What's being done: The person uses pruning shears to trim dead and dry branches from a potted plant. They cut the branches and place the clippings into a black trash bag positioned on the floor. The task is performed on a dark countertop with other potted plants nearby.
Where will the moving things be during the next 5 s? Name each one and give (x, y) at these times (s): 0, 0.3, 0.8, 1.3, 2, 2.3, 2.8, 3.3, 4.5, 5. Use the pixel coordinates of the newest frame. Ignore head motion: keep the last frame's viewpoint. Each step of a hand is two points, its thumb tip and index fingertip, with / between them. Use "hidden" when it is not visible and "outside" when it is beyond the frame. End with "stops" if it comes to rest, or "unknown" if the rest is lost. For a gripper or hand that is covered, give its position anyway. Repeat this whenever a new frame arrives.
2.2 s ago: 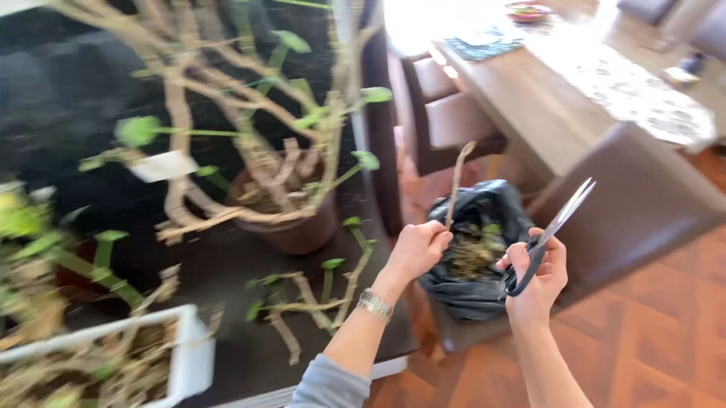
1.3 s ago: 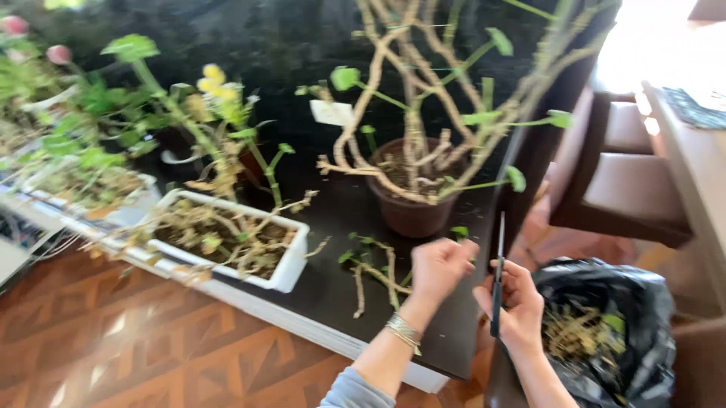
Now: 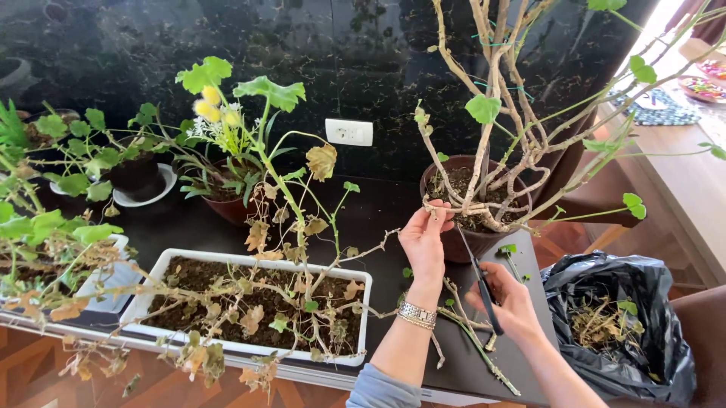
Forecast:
black-handled scissors: (481, 281) (478, 268) (494, 265) (527, 204) (509, 181) (503, 182) (498, 186) (492, 184) (504, 177) (493, 182)
short knobby dry twig: (431, 206) (427, 207) (429, 202) (433, 197) (430, 191) (427, 191) (421, 197) (422, 192) (424, 170) (423, 172)
left hand: (441, 208)/(442, 202) (438, 207)/(439, 201) (434, 205)/(435, 198) (440, 203)/(445, 195) (434, 202)/(438, 198) (433, 199)/(437, 196) (429, 199)/(432, 204) (432, 195)/(435, 200) (436, 181)/(439, 184) (434, 183)/(438, 184)
right hand: (466, 297)/(477, 270) (461, 280)/(472, 250) (485, 293)/(497, 257) (561, 221)/(546, 191) (542, 170)/(528, 159) (534, 169)/(524, 163) (531, 170)/(527, 167) (518, 160)/(523, 163) (531, 164)/(526, 165) (525, 170)/(505, 159)

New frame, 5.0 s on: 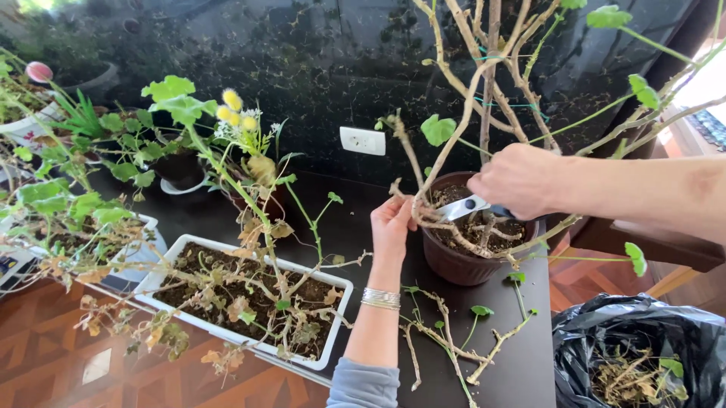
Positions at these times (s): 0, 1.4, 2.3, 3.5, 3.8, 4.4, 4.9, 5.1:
black-handled scissors: (473, 205) (499, 207) (471, 206) (470, 202) (492, 222) (424, 273) (421, 261) (422, 259)
short knobby dry twig: (396, 189) (401, 185) (404, 199) (404, 199) (404, 199) (386, 206) stops
left hand: (415, 201)/(419, 203) (420, 194)/(423, 199) (447, 218)/(445, 220) (439, 217)/(431, 207) (419, 219)/(421, 204) (395, 207)/(399, 207) stops
right hand: (508, 195)/(488, 182) (528, 223)/(531, 200) (463, 231)/(479, 210) (461, 225)/(477, 208) (475, 243)/(495, 224) (406, 293)/(422, 272) (402, 267)/(415, 252) (407, 269)/(419, 253)

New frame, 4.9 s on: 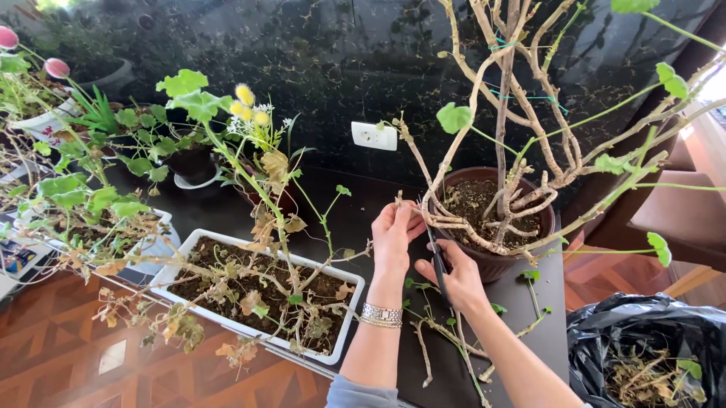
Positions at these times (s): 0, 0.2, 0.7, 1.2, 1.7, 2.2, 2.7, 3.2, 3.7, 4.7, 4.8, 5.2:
black-handled scissors: (437, 256) (438, 254) (437, 259) (538, 333) outside outside (500, 320) (509, 262) (499, 204) (487, 200) (489, 200) (497, 203)
short knobby dry twig: (400, 201) (401, 200) (397, 203) (462, 242) (698, 350) hidden hidden hidden hidden hidden hidden hidden
left hand: (408, 202)/(417, 204) (410, 202)/(418, 205) (403, 207)/(409, 200) (456, 245)/(468, 236) (706, 364)/(694, 356) outside (420, 235)/(423, 229) (439, 212)/(450, 205) (443, 201)/(458, 202) (437, 204)/(438, 196) (435, 205)/(436, 201) (442, 212)/(440, 203)
right hand: (417, 261)/(430, 247) (422, 263)/(434, 248) (422, 279)/(434, 262) (514, 348)/(519, 321) outside (718, 403)/outside (494, 349)/(497, 313) (489, 290)/(513, 261) (481, 226)/(507, 211) stops

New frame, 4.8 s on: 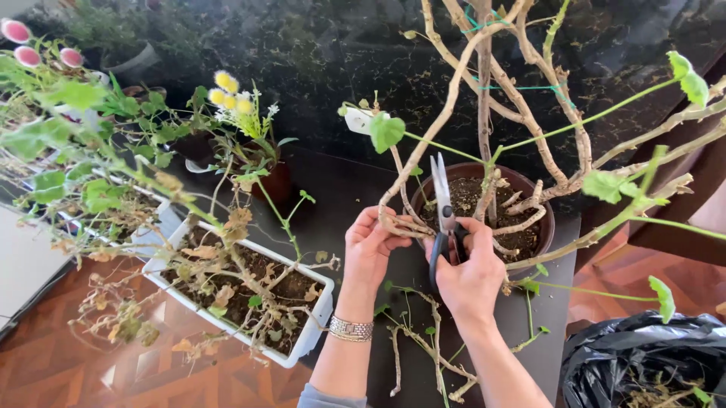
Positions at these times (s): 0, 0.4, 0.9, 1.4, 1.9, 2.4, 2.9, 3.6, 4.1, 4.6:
black-handled scissors: (446, 218) (452, 222) (469, 249) (415, 331) (408, 303) (387, 286) (373, 283) (375, 281) (375, 279) (378, 272)
small dry branch stub: hidden hidden hidden (403, 235) (397, 234) (397, 238) (411, 240) (427, 247) (424, 241) (417, 240)
left hand: (387, 219)/(391, 213) (396, 227)/(397, 215) (420, 233)/(422, 222) (395, 233)/(404, 229) (392, 233)/(397, 232) (394, 241)/(396, 240) (406, 240)/(411, 238) (423, 249)/(429, 243) (420, 244)/(422, 238) (415, 239)/(417, 234)
right hand: (425, 242)/(458, 225) (427, 246)/(459, 230) (441, 247)/(478, 240) (389, 344)/(427, 326) (387, 305)/(419, 294) (369, 288)/(397, 279) (352, 274)/(370, 273) (357, 277)/(363, 281) (356, 275)/(364, 276) (358, 272)/(363, 274)

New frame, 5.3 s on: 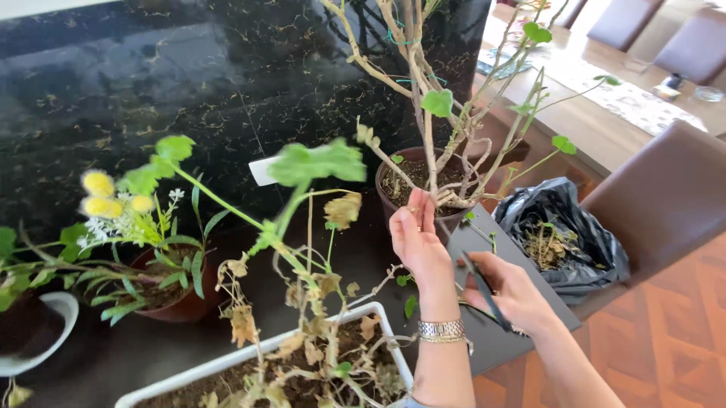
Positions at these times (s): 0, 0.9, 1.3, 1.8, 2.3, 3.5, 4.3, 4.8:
black-handled scissors: (473, 273) (684, 221) (649, 220) (618, 201) (621, 161) (611, 116) (638, 142) (571, 138)
green leafy sprig: (524, 109) (524, 109) (524, 109) (524, 109) (511, 104) (568, 145) (551, 202) (544, 225)
left hand: (402, 210)/(412, 210) (618, 207)/(599, 189) (600, 221)/(601, 224) (558, 161)/(560, 162) (538, 84)/(557, 63) (701, 113)/(681, 108) (571, 85)/(565, 90) (536, 71)/(526, 75)
right hand: (457, 294)/(458, 266) (675, 231)/(673, 220) (643, 234)/(638, 221) (606, 208)/(603, 196) (611, 172)/(609, 157) (614, 147)/(605, 126) (648, 165)/(619, 143) (579, 147)/(558, 154)

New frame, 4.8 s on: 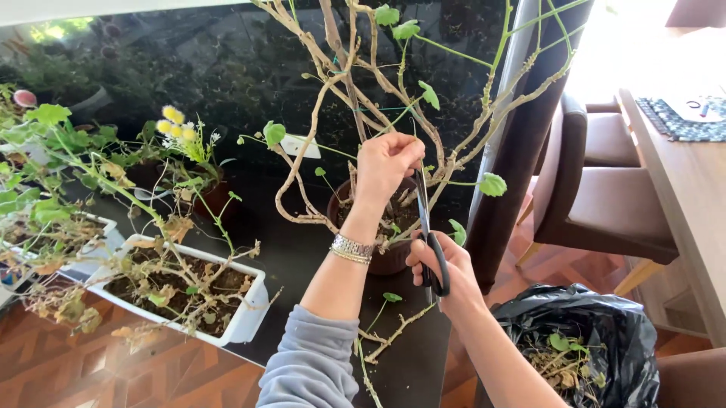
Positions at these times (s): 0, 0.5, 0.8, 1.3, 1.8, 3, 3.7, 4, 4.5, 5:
black-handled scissors: (427, 230) (420, 226) (419, 231) (658, 281) (664, 339) (350, 287) (346, 263) (342, 225) (358, 169) (369, 168)
thin stem snippet: (417, 145) (410, 141) (399, 152) (640, 252) hidden hidden hidden hidden hidden hidden
left hand: (424, 143)/(422, 143) (418, 144)/(417, 144) (404, 146)/(400, 145) (645, 269)/(644, 269) (647, 335)/(650, 332) (327, 277)/(330, 272) (234, 161)/(235, 161) (300, 80)/(310, 73) (320, 86)/(328, 87) (327, 118)/(321, 123)
right hand: (413, 242)/(412, 240) (402, 230)/(405, 231) (399, 241)/(408, 235) (618, 292)/(650, 275) (645, 338)/(673, 334) (332, 295)/(351, 276) (326, 271)/(342, 253) (320, 237)/(338, 217) (337, 185)/(355, 162) (347, 184)/(366, 162)

